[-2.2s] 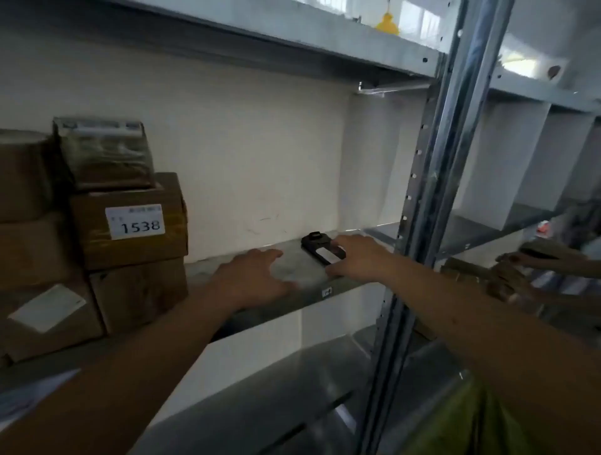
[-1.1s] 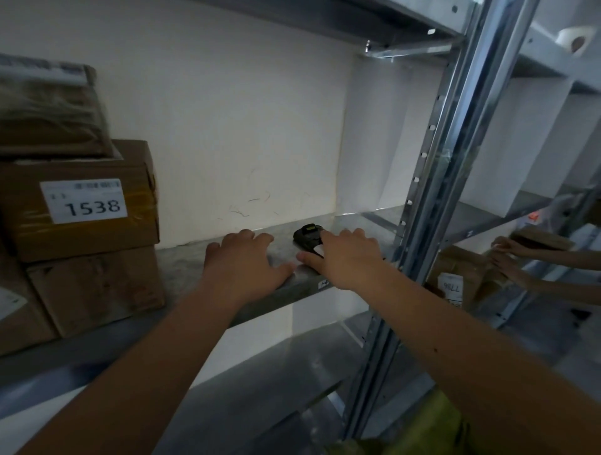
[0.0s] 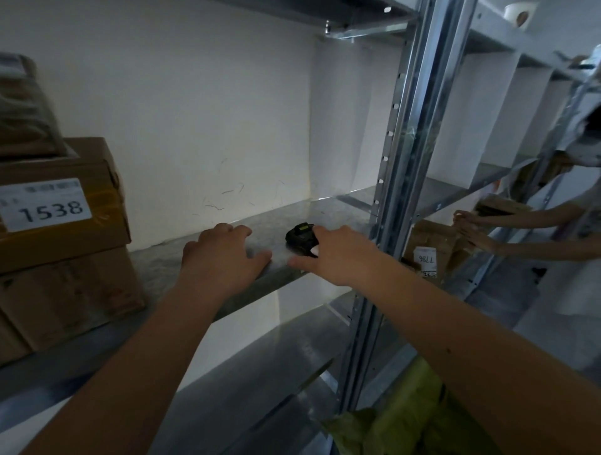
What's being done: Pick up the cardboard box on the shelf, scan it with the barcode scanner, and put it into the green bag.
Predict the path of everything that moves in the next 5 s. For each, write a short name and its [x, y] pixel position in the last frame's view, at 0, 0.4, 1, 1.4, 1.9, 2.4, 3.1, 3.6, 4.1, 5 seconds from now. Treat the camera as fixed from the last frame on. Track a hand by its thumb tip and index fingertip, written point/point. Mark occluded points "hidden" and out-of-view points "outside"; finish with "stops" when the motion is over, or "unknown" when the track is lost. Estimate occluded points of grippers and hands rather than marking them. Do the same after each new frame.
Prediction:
black barcode scanner: [303, 240] [313, 240] [314, 235] [309, 233] [283, 235] [215, 213] [111, 86] [101, 90] [172, 70] [374, 240]
small taped cardboard box: [26, 107] [26, 107] [26, 107] [26, 107] [26, 107] [26, 107] outside [11, 87] [89, 26] [347, 252]
left hand: [270, 249]/[249, 226] [270, 249]/[249, 226] [271, 249]/[251, 227] [283, 254]/[256, 228] [255, 277]/[216, 231] [147, 303]/[80, 228] [50, 122]/outside [65, 101]/outside [139, 62]/[106, 8] [387, 288]/[293, 190]
right hand: [288, 261]/[315, 233] [311, 253]/[320, 221] [312, 245]/[321, 221] [310, 242]/[315, 219] [288, 248]/[286, 226] [224, 232]/[218, 195] [103, 93]/[131, 98] [86, 97]/[129, 118] [169, 77]/[185, 95] [383, 252]/[360, 238]

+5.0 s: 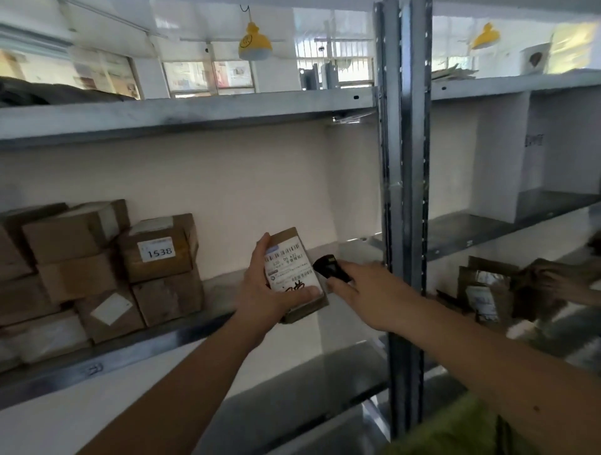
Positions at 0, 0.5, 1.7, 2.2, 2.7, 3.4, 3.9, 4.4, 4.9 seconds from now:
black barcode scanner: [330, 268] [336, 320] [387, 378] [425, 385] outside outside outside outside outside
small taped cardboard box: [292, 274] [265, 295] [318, 367] [359, 380] [431, 452] outside outside outside outside
left hand: [320, 299]/[273, 237] [293, 327]/[257, 260] [342, 410]/[298, 318] [384, 422]/[359, 331] outside/[451, 402] outside outside outside outside
right hand: [330, 276]/[324, 268] [339, 328]/[332, 306] [380, 394]/[380, 364] [417, 393]/[427, 383] outside outside outside outside outside

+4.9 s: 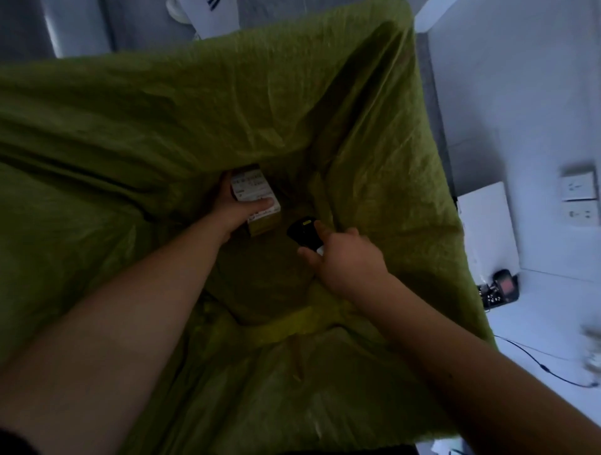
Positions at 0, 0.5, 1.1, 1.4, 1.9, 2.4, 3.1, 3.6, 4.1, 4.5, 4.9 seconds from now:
black barcode scanner: [306, 234] [374, 237] [378, 248] [383, 251] [395, 232] [313, 331] hidden hidden hidden hidden hidden
small taped cardboard box: [255, 197] [309, 217] hidden hidden hidden hidden hidden hidden hidden hidden hidden
left hand: [271, 205]/[239, 172] [316, 238]/[287, 195] [305, 235]/[296, 210] [302, 250]/[290, 214] [326, 252]/[288, 206] outside unknown
right hand: [301, 247]/[319, 219] [370, 249]/[387, 218] [374, 261]/[389, 229] [379, 265]/[397, 229] [397, 251]/[404, 204] [327, 371]/[303, 285] unknown

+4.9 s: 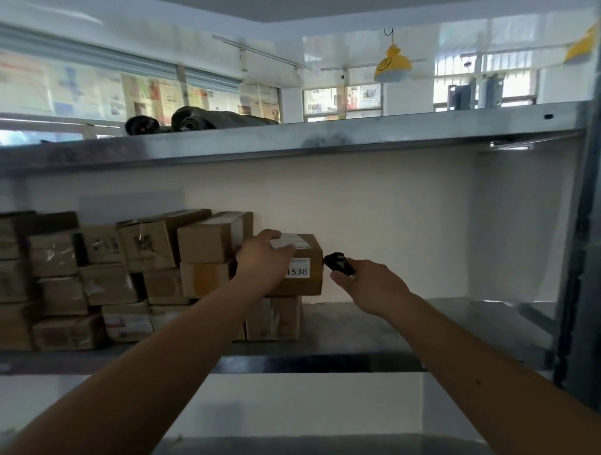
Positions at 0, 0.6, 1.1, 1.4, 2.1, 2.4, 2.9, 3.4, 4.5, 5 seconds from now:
black barcode scanner: [338, 264] [335, 255] [360, 268] [346, 284] [270, 375] [240, 415] outside outside outside hidden
cardboard box labeled 1538: [293, 265] [290, 254] [309, 246] [287, 259] [241, 325] [223, 344] [217, 376] [213, 367] outside outside
left hand: [290, 244]/[278, 232] [294, 244]/[273, 222] [316, 260]/[276, 204] [288, 291]/[258, 209] [217, 375]/[215, 270] [201, 419]/[203, 288] outside/[186, 301] [226, 438]/[175, 310] outside outside
right hand: [334, 270]/[342, 264] [331, 260]/[339, 252] [354, 274]/[360, 258] [338, 294]/[347, 278] [249, 389]/[276, 344] [222, 438]/[243, 387] outside/[280, 427] outside outside unknown

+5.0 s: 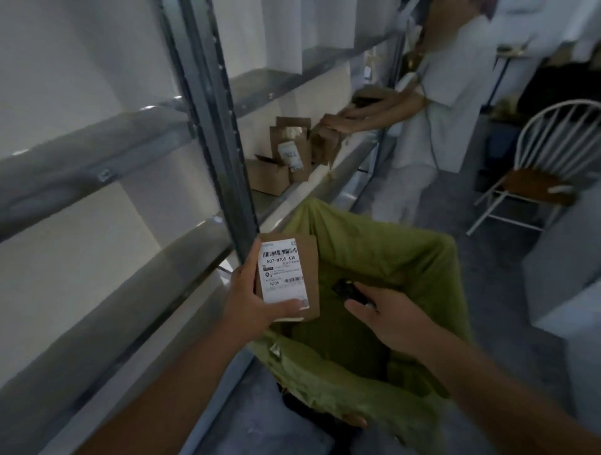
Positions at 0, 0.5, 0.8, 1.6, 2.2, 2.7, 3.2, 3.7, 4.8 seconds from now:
black barcode scanner: [350, 293] [384, 293] [395, 302] [387, 308] [387, 309] [377, 309] [361, 282] [270, 243] outside
cardboard box labeled 1538: [286, 276] [332, 279] [336, 296] [351, 296] [363, 297] [364, 290] [364, 290] [364, 290] hidden
left hand: [303, 305]/[263, 246] [343, 295]/[314, 252] [344, 306]/[327, 270] [364, 295]/[336, 284] [354, 293]/[347, 302] [348, 300]/[341, 289] [332, 276]/[325, 254] [242, 265]/[217, 235] outside
right hand: [348, 296]/[353, 280] [380, 293]/[391, 288] [389, 300]/[403, 300] [378, 306]/[400, 311] [378, 305]/[399, 312] [369, 307]/[389, 310] [354, 284]/[372, 279] [269, 252]/[274, 232] outside

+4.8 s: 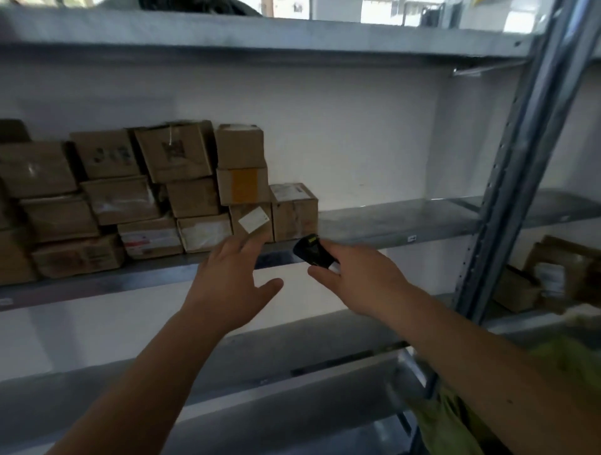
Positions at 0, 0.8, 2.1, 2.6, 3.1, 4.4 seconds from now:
black barcode scanner: [314, 252] [344, 203] [341, 202] [353, 197] [376, 211] [406, 274]
brown cardboard box with shipping label: [294, 211] [294, 211] [311, 210] [324, 191] [318, 192] [316, 196]
left hand: [284, 276]/[264, 228] [325, 226]/[302, 199] [315, 187]/[307, 196] [346, 210]/[307, 164] [337, 221]/[316, 168] [337, 223]/[315, 167]
right hand: [310, 264]/[314, 241] [343, 209]/[342, 203] [339, 206]/[338, 199] [351, 202]/[350, 192] [377, 217]/[376, 195] [404, 279]/[402, 259]

